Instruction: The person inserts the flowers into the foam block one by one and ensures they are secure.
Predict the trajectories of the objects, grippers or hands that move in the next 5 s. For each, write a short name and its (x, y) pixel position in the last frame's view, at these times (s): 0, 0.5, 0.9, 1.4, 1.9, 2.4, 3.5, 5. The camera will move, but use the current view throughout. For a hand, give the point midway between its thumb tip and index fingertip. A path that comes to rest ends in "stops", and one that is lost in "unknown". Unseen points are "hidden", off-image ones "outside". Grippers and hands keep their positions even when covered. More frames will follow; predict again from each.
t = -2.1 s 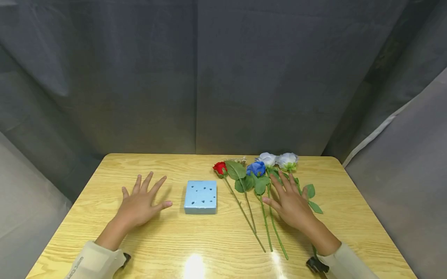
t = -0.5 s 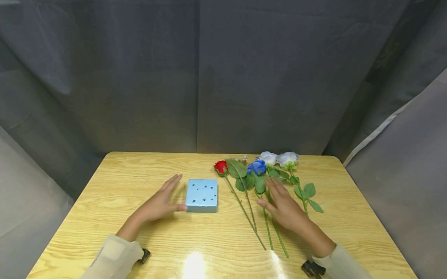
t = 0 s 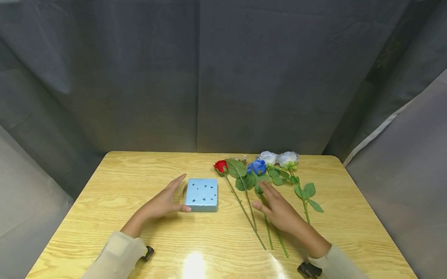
red rose: (236, 196) (236, 196) (236, 196) (236, 196) (236, 196) (235, 196) (230, 199) (232, 188)
right hand: (261, 190) (256, 192) (251, 195) (250, 196) (247, 197) (246, 198) (244, 200) (241, 195)

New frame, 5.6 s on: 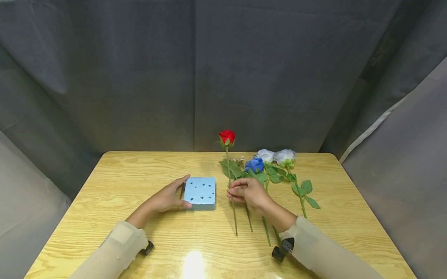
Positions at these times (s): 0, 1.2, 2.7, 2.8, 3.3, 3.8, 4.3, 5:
red rose: (229, 173) (220, 148) (199, 126) (199, 126) (193, 130) (192, 135) (193, 137) (191, 139)
right hand: (236, 187) (223, 167) (202, 147) (201, 147) (197, 152) (197, 158) (196, 160) (195, 163)

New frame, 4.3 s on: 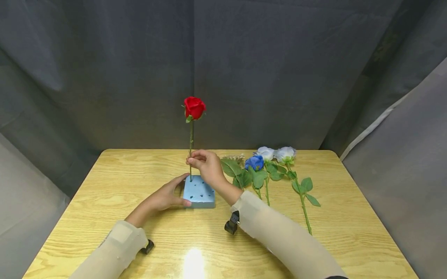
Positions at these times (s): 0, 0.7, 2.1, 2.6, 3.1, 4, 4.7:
right hand: (195, 158) (194, 161) (200, 162) (209, 163) (220, 169) (234, 179) (249, 187)

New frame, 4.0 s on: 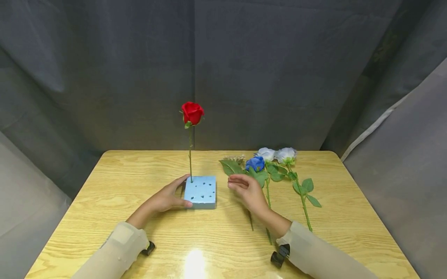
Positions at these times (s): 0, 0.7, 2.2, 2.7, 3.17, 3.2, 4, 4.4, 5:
cream sunflower with leaves: (235, 170) (235, 170) (239, 181) (237, 182) (236, 182) (236, 182) (239, 173) (240, 164) (239, 153)
right hand: (235, 179) (250, 188) (251, 196) (251, 196) (251, 194) (251, 194) (248, 187) (246, 184) (243, 175)

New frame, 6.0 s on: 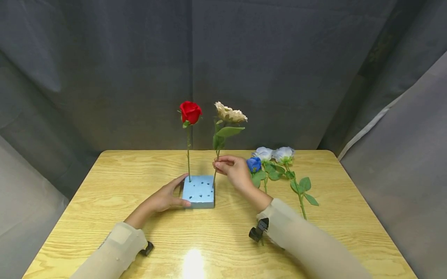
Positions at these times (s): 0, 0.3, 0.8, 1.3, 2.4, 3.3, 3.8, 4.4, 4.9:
cream sunflower with leaves: (220, 140) (214, 140) (209, 139) (206, 142) (203, 149) stops
right hand: (222, 161) (217, 159) (212, 159) (210, 163) (207, 171) (213, 169) (223, 170) (235, 177) (243, 180)

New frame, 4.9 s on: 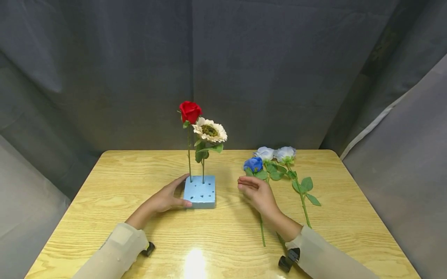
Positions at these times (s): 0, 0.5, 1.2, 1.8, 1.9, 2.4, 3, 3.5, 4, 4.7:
blue rose: (255, 175) (255, 175) (255, 175) (255, 175) (255, 192) (255, 193) (252, 191) (251, 188) (251, 182) (250, 170)
right hand: (245, 181) (253, 185) (262, 192) (264, 194) (263, 195) (261, 197) (261, 195) (259, 192) (259, 189) (255, 181)

